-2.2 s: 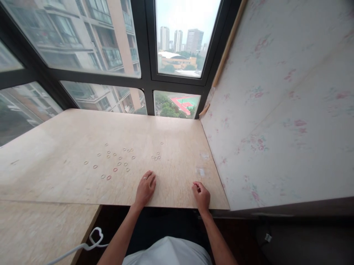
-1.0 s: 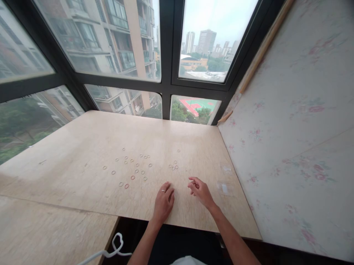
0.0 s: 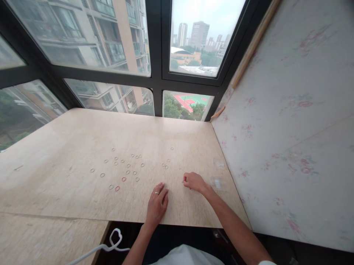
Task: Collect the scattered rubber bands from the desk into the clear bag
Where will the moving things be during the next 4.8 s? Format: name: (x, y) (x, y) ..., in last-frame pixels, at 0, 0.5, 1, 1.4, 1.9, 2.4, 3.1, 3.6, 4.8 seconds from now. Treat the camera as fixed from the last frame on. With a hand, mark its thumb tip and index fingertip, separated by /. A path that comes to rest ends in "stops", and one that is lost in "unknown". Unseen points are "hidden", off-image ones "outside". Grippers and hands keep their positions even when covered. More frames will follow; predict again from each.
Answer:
small tan rubber band: (183, 182) (212, 179) (220, 179) hidden hidden hidden hidden hidden hidden
dark olive rubber band: (142, 165) (142, 165) (142, 165) (142, 165) (142, 165) (142, 165) (142, 165) (145, 167) (216, 175)
left hand: (166, 195)/(169, 191) (168, 195)/(170, 188) (169, 196)/(170, 188) (169, 200)/(170, 190) (169, 203)/(169, 191) (164, 197)/(164, 189) (138, 165)/(138, 164) (143, 167)/(143, 170) (215, 175)/(215, 177)
right hand: (186, 183)/(185, 184) (210, 180)/(209, 181) (221, 179)/(220, 179) (197, 194)/(195, 195) (197, 197)/(194, 196) (195, 193)/(193, 193) (196, 188)/(196, 188) (197, 185)/(196, 186) (199, 186)/(197, 190)

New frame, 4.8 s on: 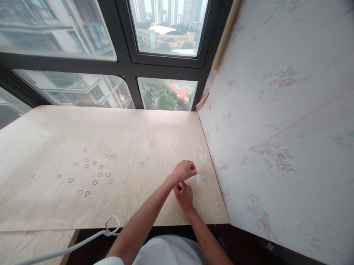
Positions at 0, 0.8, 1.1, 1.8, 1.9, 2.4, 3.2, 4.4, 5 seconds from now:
red rubber band: (95, 182) (95, 182) (95, 182) (95, 182) (95, 182) (105, 187) (178, 171) (195, 177) (195, 177)
left hand: (193, 171)/(194, 173) (158, 185)/(157, 187) (148, 197)/(147, 203) (151, 201)/(147, 210) (151, 202)/(149, 208) (149, 200)/(144, 209) (149, 194)/(145, 207) (152, 193)/(148, 205) (73, 180)/(79, 184)
right hand: (177, 184)/(175, 188) (175, 186)/(172, 185) (172, 185)/(171, 186) (95, 185)/(96, 183) (92, 186)/(94, 183) (103, 189)/(107, 186) (173, 171)/(176, 173) (173, 198)/(170, 198) (173, 197)/(174, 195)

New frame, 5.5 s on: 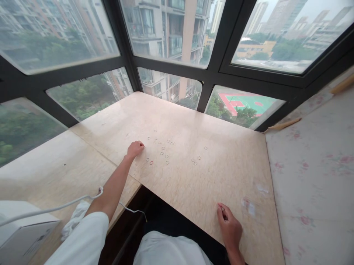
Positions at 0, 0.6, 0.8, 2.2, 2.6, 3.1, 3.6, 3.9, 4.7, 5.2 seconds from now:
dark brown rubber band: (144, 148) (149, 148) (159, 150) hidden hidden hidden hidden hidden hidden hidden
red rubber band: (151, 163) (151, 163) (151, 163) (151, 163) (151, 163) (151, 163) (151, 163) (151, 163) (153, 162) (165, 167)
left hand: (144, 147)/(144, 148) (151, 148)/(149, 149) (159, 148)/(158, 150) (244, 202)/(245, 203) (216, 196)/(219, 198) (191, 192)/(196, 190) (176, 195)/(177, 198) (168, 196)/(170, 198) (164, 192)/(168, 189) (164, 189)/(167, 188)
right hand: (220, 207)/(219, 205) (221, 208)/(219, 205) (221, 207)/(219, 204) (223, 208)/(218, 207) (222, 208)/(217, 204) (185, 205)/(189, 197) (165, 204)/(172, 201) (161, 202)/(165, 201) (151, 162)/(154, 161) (166, 168)/(166, 168)

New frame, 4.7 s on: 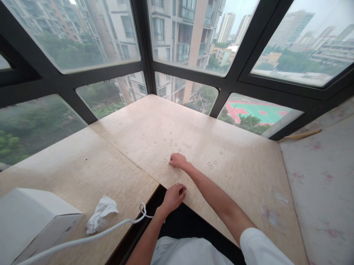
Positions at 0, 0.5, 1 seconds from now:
red rubber band: (170, 163) (184, 169) (188, 181)
left hand: (184, 193)/(187, 190) (184, 190)/(186, 189) (188, 186)/(186, 182)
right hand: (168, 163)/(171, 161) (185, 169)/(185, 170) (200, 183)/(198, 182)

